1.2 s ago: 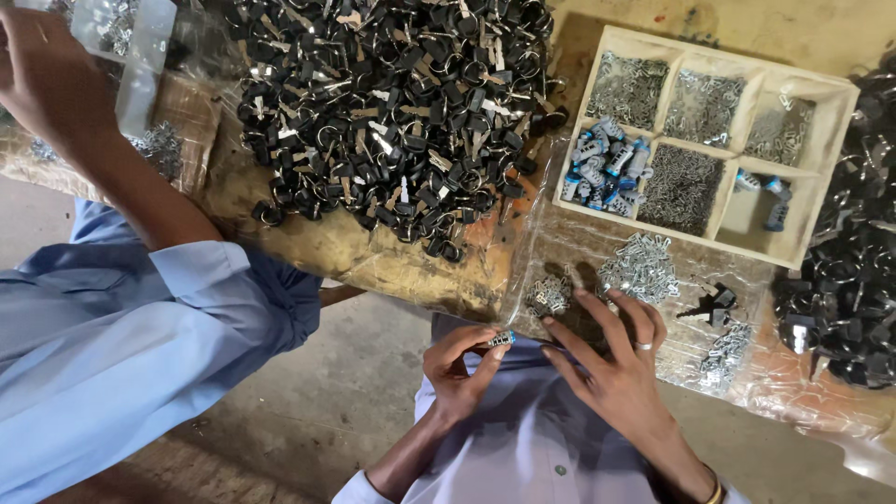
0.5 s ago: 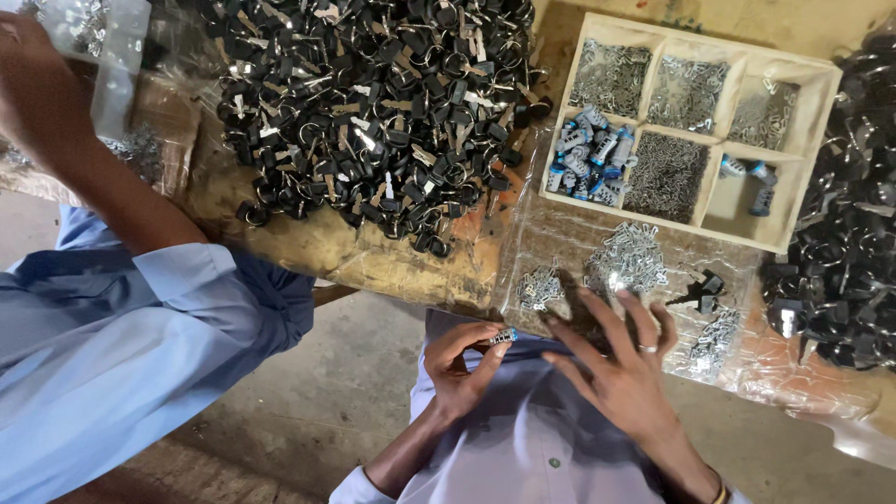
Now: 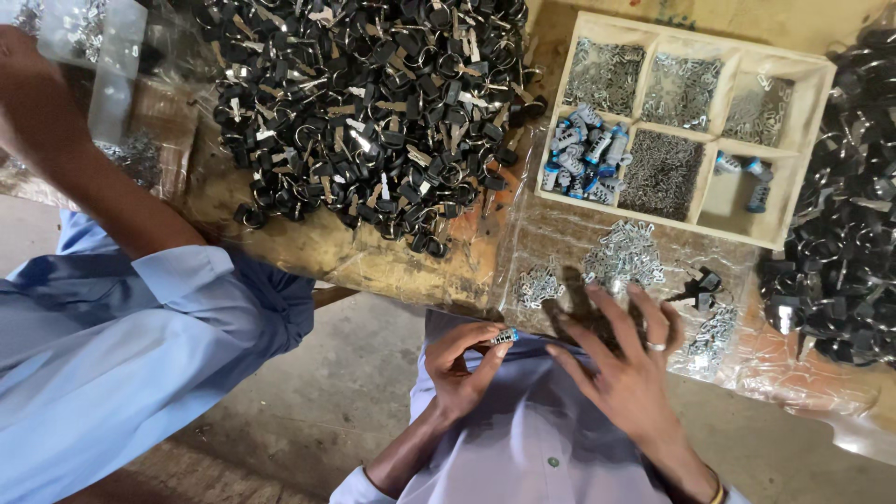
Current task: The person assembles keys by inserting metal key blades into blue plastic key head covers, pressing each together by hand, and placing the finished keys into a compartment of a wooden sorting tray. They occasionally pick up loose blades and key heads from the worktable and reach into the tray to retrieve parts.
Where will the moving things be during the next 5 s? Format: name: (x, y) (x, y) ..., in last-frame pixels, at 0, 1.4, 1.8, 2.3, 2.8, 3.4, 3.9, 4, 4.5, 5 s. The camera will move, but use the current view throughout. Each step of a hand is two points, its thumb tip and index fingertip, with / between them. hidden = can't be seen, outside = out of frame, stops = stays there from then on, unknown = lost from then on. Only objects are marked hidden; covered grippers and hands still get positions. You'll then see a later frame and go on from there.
small metal lock cylinder with blue cap: (505, 337) (585, 346) (591, 358) (568, 338) (573, 336) (544, 333) (577, 337) stops
left hand: (502, 346)/(496, 328) (568, 360)/(574, 347) (580, 369)/(579, 353) (557, 349)/(555, 330) (557, 348)/(557, 332) (538, 349)/(533, 331) (568, 354)/(564, 335) stops
right hand: (552, 355)/(567, 328) (591, 366)/(604, 356) (679, 368)/(693, 349) (628, 383)/(637, 376) (585, 350)/(594, 338) (588, 362)/(595, 333) (612, 356)/(618, 344) (605, 354)/(606, 339) (591, 357)/(591, 339) (614, 375)/(618, 365)

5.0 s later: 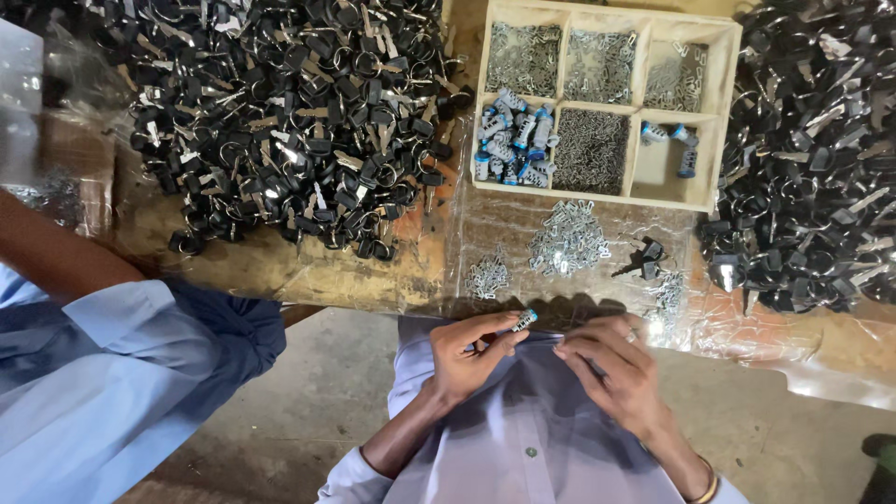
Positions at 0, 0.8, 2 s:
small metal lock cylinder with blue cap: (524, 321) (558, 341) (541, 324)
left hand: (517, 336)/(511, 319) (537, 354)/(545, 344) (534, 340)/(529, 323)

